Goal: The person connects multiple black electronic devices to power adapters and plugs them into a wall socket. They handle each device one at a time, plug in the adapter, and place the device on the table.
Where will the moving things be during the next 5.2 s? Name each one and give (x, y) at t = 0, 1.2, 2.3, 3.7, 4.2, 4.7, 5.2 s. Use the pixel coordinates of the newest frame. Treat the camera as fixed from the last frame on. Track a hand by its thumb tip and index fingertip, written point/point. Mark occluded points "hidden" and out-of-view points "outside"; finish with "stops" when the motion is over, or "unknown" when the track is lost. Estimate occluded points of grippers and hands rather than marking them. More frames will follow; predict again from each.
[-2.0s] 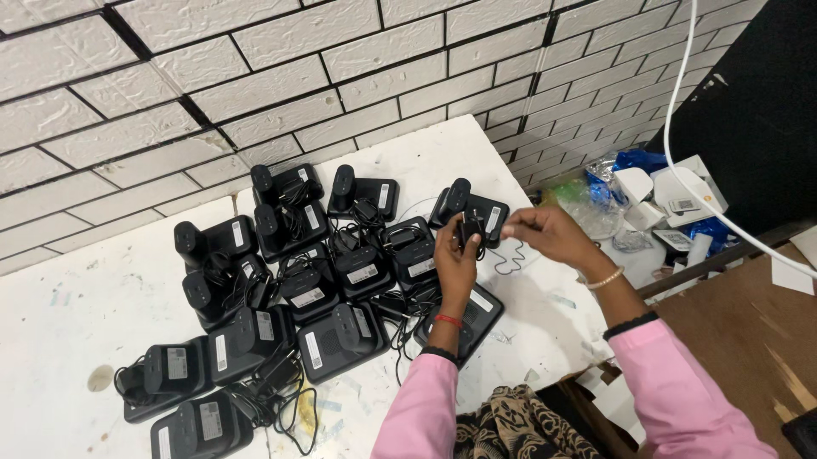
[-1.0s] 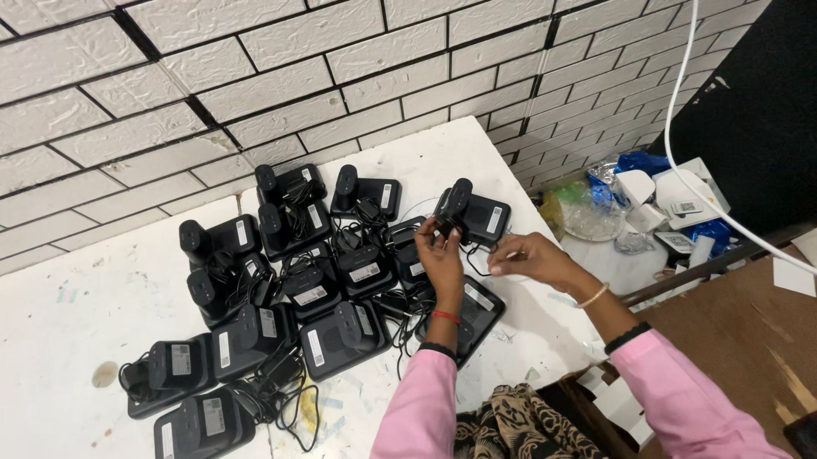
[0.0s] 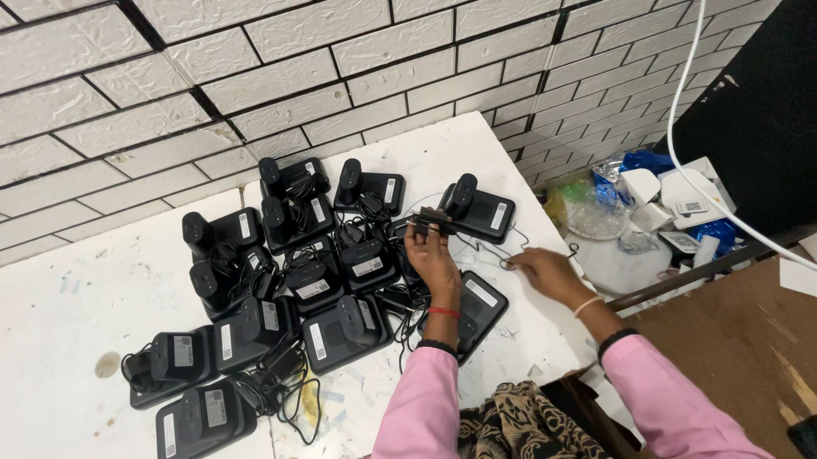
black power adapter with cord: (431, 222) (487, 231) (500, 233) (492, 232) (472, 228) (495, 241) (479, 241)
left hand: (433, 223)/(419, 214) (490, 239)/(482, 212) (501, 245)/(492, 219) (488, 238)/(478, 214) (473, 235)/(455, 218) (484, 240)/(486, 227) (464, 221)/(486, 220)
right hand: (518, 268)/(510, 265) (507, 214)/(505, 220) (512, 204)/(513, 206) (507, 229)/(505, 232) (491, 287)/(487, 280) (508, 220)/(504, 213) (504, 237)/(504, 231)

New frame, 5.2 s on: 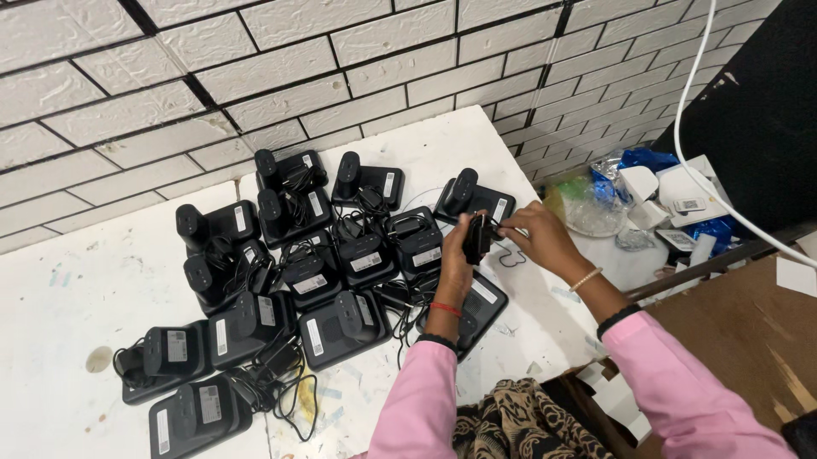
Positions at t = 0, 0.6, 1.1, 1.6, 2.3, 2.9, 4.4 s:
black power adapter with cord: (479, 237) (478, 236) (475, 239) (466, 239) (468, 239) (492, 250) (493, 260)
black device with stand: (475, 200) (475, 200) (475, 200) (475, 200) (475, 200) (475, 200) (482, 180)
left hand: (464, 216)/(486, 215) (475, 221)/(477, 217) (462, 215)/(480, 227) (447, 214)/(470, 224) (444, 217)/(460, 214) (461, 230)/(462, 229) (473, 216)/(465, 214)
right hand: (504, 233)/(504, 227) (497, 247)/(495, 245) (493, 244)/(489, 241) (475, 252)/(478, 243) (481, 249)/(481, 221) (489, 272)/(500, 233) (485, 215)/(504, 178)

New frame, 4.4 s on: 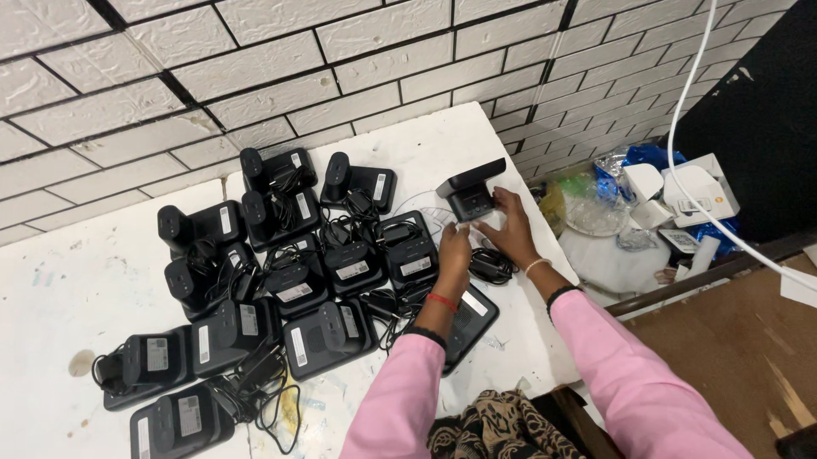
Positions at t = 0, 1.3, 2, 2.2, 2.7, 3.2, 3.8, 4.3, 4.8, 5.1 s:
black power adapter with cord: (490, 265) (490, 265) (490, 265) (490, 265) (474, 209) (451, 148) (459, 149) stops
black device with stand: (470, 189) (442, 108) stops
black device with stand: (357, 185) (357, 185) (357, 185) (357, 185) (357, 185) (357, 185) (357, 185) (374, 192) (416, 176) (449, 186)
black power adapter with cord: (360, 203) (360, 203) (360, 203) (360, 203) (360, 203) (360, 203) (360, 203) (372, 204) (419, 178) (468, 202)
left hand: (463, 223)/(455, 220) (451, 149)/(431, 147) (459, 201)/(444, 190) (458, 226)/(445, 207) (451, 195)/(435, 186) (448, 200)/(446, 171) (401, 174)/(408, 163) (380, 223)/(352, 164) (424, 200)/(389, 160) (441, 211)/(426, 165)
right hand: (474, 223)/(495, 184) (443, 142)/(460, 108) (482, 201)/(472, 194) (496, 272)/(491, 227) (482, 227)/(483, 199) (461, 161)/(463, 134) (469, 173)/(488, 147) (465, 215)/(469, 208) (462, 211)/(472, 189) (451, 216)/(472, 178)

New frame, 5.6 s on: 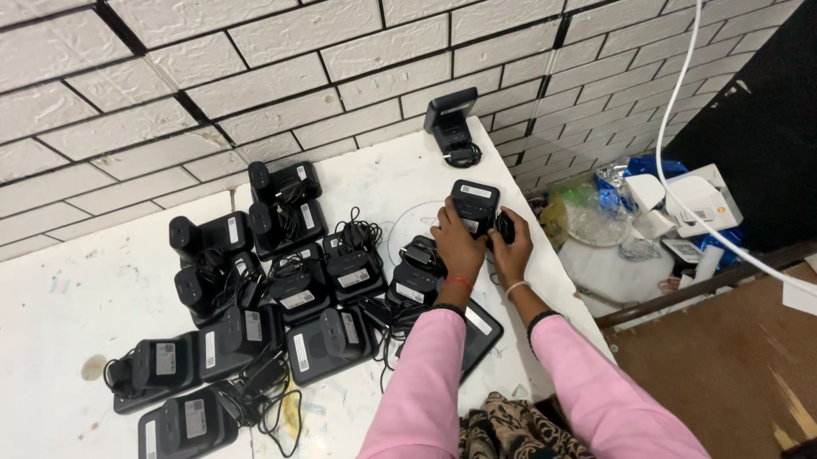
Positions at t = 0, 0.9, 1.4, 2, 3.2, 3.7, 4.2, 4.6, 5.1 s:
black device with stand: (472, 208) (460, 244) (461, 236) (455, 236) (443, 246) stops
black power adapter with cord: (504, 227) (497, 255) (507, 248) (500, 263) (510, 251) (508, 257) (479, 240) (475, 244) (466, 242)
black device with stand: (412, 283) (394, 311) (389, 324) stops
black power adapter with cord: (420, 255) (420, 255) (420, 255) (420, 255) (408, 215) (412, 274) stops
left hand: (486, 237)/(446, 196) (440, 247)/(436, 226) (484, 249)/(466, 225) (457, 235)/(433, 210) (417, 237)/(422, 224) (450, 266)/(444, 255) (478, 243)/(465, 221) (480, 248)/(467, 226) (473, 248)/(457, 224)
right hand: (493, 231)/(503, 209) (492, 244)/(490, 229) (523, 232)/(515, 225) (503, 243)/(496, 235) (520, 233)/(511, 229) (520, 240)/(510, 234) (489, 248)/(488, 222) (493, 243)/(495, 230) (488, 251)/(488, 230)

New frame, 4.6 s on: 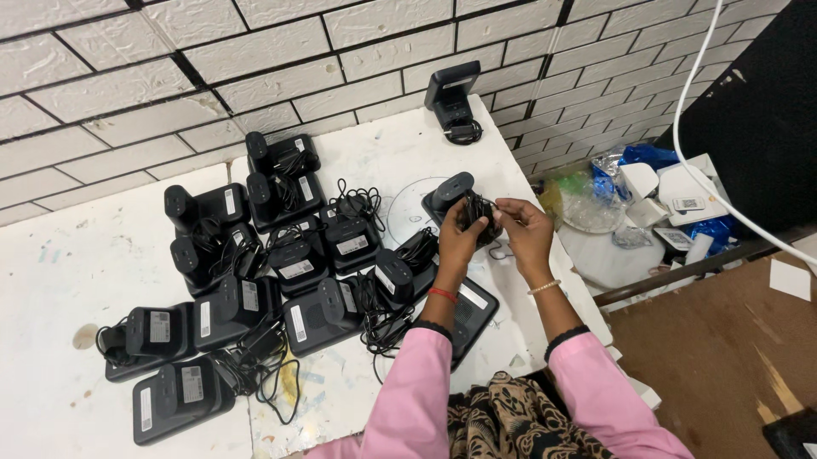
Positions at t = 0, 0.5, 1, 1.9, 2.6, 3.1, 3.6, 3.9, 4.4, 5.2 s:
black power adapter with cord: (479, 214) (470, 212) (477, 226) (472, 212) (482, 210) (504, 206) (506, 215) (514, 220) (519, 221) (558, 164)
left hand: (484, 219)/(470, 198) (477, 219)/(461, 196) (468, 214)/(467, 194) (479, 201)/(469, 198) (451, 201)/(454, 206) (450, 209)/(439, 192) (509, 228)/(498, 192) (489, 214)/(496, 209) (500, 226)/(501, 212) (484, 240)/(499, 217)
right hand: (497, 213)/(499, 201) (492, 221)/(492, 201) (486, 233)/(478, 209) (485, 218)/(484, 198) (494, 211)/(490, 192) (509, 197)/(505, 185) (513, 208)/(506, 191) (516, 210)/(509, 198) (517, 214)/(506, 202) (577, 154)/(573, 145)

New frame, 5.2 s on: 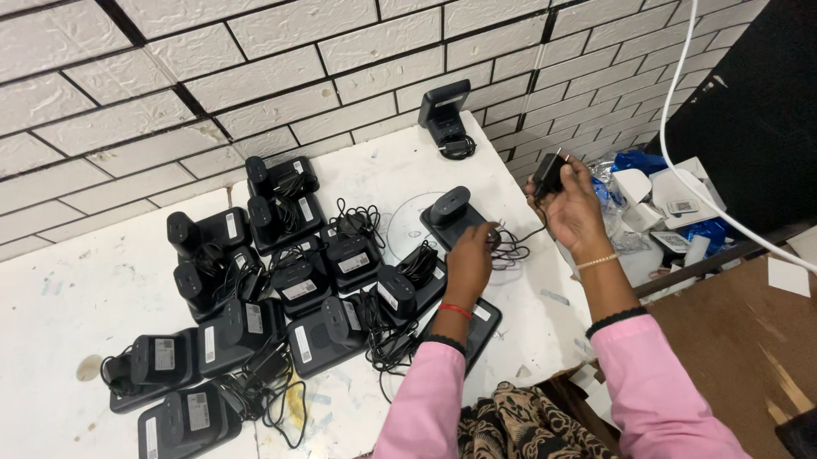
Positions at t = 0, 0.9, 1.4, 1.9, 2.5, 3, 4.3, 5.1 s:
black power adapter with cord: (549, 175) (520, 210) (592, 190) (606, 204) outside outside hidden hidden
left hand: (481, 251)/(495, 228) (478, 228)/(482, 217) (455, 220)/(443, 202) (442, 221)/(430, 206) (490, 236)/(493, 229) (482, 259)/(486, 247) (486, 243)/(493, 225) (499, 247)/(506, 225)
right hand: (567, 164)/(562, 156) (495, 224)/(512, 218) (566, 195)/(572, 192) (606, 189)/(606, 191) outside outside (448, 163)/(442, 158) (471, 196)/(469, 189)

